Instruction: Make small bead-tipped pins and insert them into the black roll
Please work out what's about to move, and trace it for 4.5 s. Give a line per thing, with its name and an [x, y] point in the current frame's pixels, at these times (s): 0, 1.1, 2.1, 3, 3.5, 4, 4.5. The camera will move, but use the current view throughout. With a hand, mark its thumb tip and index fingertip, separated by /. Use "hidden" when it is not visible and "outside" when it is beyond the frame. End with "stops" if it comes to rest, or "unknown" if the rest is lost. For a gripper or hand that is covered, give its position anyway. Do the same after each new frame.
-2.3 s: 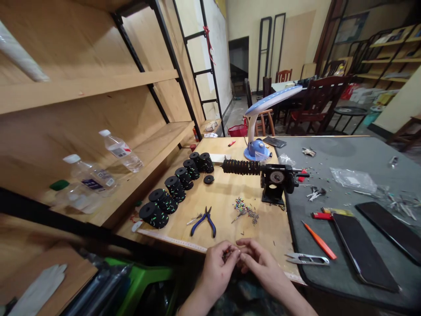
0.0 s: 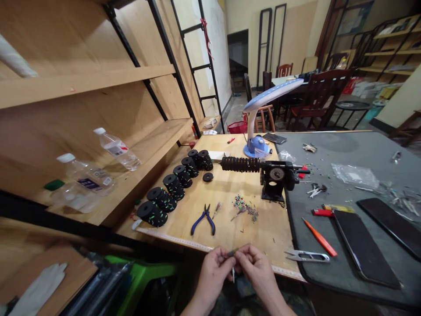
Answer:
gray-tipped pin bundle with white stem: [232, 258] [230, 259] [229, 257] [231, 260] [230, 259] [227, 246] [217, 245]
left hand: [237, 256]/[229, 262] [238, 255]/[234, 258] [238, 253]/[234, 259] [242, 260]/[238, 265] [243, 259]/[240, 264] [234, 244]/[230, 250] [223, 243]/[219, 247]
right hand: [237, 251]/[238, 259] [239, 253]/[242, 265] [236, 254]/[241, 268] [246, 248]/[247, 257] [243, 249]/[245, 258] [244, 262]/[249, 271] [245, 261]/[250, 271]

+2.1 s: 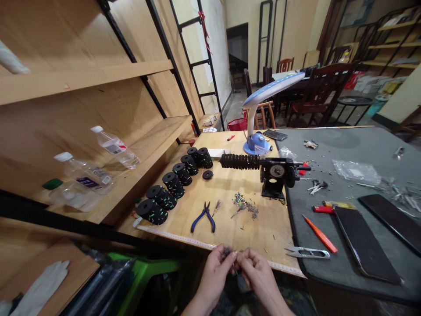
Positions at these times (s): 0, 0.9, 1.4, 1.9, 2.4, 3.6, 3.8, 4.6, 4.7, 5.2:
gray-tipped pin bundle with white stem: [229, 255] [231, 257] [230, 256] [227, 244] [217, 242] [230, 260] [229, 260] [234, 265] stops
left hand: [238, 250]/[234, 256] [242, 257]/[238, 262] [243, 256]/[240, 261] [234, 242]/[230, 247] [223, 240]/[219, 245] [237, 261]/[232, 264] [237, 261]/[232, 264] [241, 266]/[235, 272] [242, 266]/[235, 272] [241, 261]/[238, 267]
right hand: [236, 251]/[241, 264] [245, 245]/[247, 254] [243, 246]/[245, 255] [244, 259]/[249, 268] [245, 258]/[250, 267] [239, 262]/[236, 267] [238, 268]/[235, 274] [240, 261]/[239, 267] stops

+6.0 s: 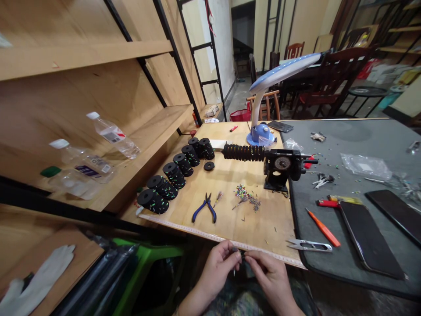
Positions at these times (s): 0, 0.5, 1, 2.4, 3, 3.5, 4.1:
left hand: [242, 251]/[238, 257] [242, 252]/[237, 258] [241, 252]/[236, 258] [242, 257]/[240, 262] [240, 261]/[242, 260] [240, 261]/[242, 258] [241, 257]/[241, 256]
right hand: [247, 259]/[244, 261] [243, 268]/[238, 270] [243, 265]/[238, 269] [251, 248]/[250, 254] stops

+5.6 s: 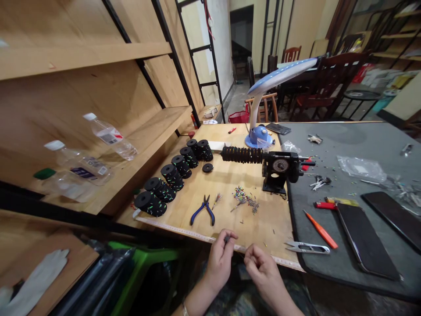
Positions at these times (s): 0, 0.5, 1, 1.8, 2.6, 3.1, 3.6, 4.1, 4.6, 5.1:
gray-tipped pin bundle with white stem: [227, 241] [219, 237] [228, 245] [225, 238] [206, 213] [198, 202] stops
tiny metal pin piece: hidden hidden hidden hidden hidden hidden hidden hidden [273, 206] [242, 231]
left hand: [235, 237]/[237, 240] [228, 235]/[230, 238] [246, 245]/[242, 251] [237, 246]/[236, 250] [197, 201]/[194, 192] [269, 202]/[271, 202] [276, 195]/[276, 197] [277, 198]/[275, 198] [272, 208]/[275, 209] [244, 227]/[241, 226]
right hand: [245, 260]/[249, 265] [254, 247]/[254, 256] [251, 249]/[252, 258] [241, 248]/[238, 248] [261, 238]/[262, 247] [275, 242]/[273, 249] [277, 243]/[271, 248] [278, 243]/[271, 248] [280, 243]/[276, 249] [249, 243]/[247, 251]

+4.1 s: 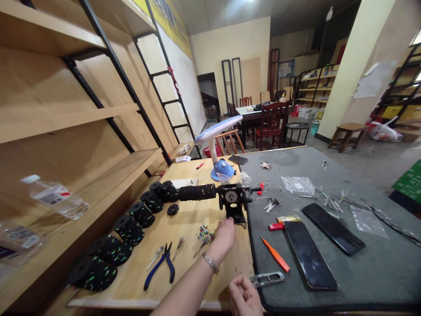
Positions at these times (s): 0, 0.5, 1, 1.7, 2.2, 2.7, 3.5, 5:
tiny metal pin piece: hidden [231, 238] [198, 277] [193, 280] [193, 279] [194, 280] [191, 282] [121, 266]
left hand: [238, 227]/[237, 228] [230, 241]/[232, 241] [199, 272]/[197, 272] [194, 273]/[191, 274] [194, 274]/[192, 274] [194, 275]/[192, 275] [189, 277]/[192, 275] [122, 287]/[120, 288]
right hand: [233, 281]/[233, 291] [233, 280]/[235, 290] [199, 291]/[202, 304] [190, 293]/[193, 307] [190, 293]/[194, 308] [189, 295]/[193, 309] [190, 287]/[194, 298] [185, 278]/[181, 285]

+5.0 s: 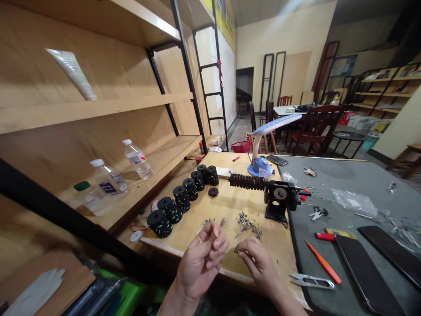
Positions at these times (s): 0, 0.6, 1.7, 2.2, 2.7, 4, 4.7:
gray-tipped pin bundle with white stem: [204, 224] [204, 224] [204, 224] [204, 224] hidden [235, 285] [235, 287]
left hand: [219, 238]/[212, 239] [220, 229]/[215, 232] [217, 274]/[218, 285] [202, 236]/[205, 238] [201, 222]/[204, 220] [240, 285]/[233, 296] [241, 287]/[234, 299]
right hand: [241, 252]/[235, 256] [246, 247]/[242, 250] [216, 285]/[216, 289] [237, 269]/[238, 284] [244, 277]/[245, 291] [241, 277]/[242, 290] [237, 280]/[239, 293]

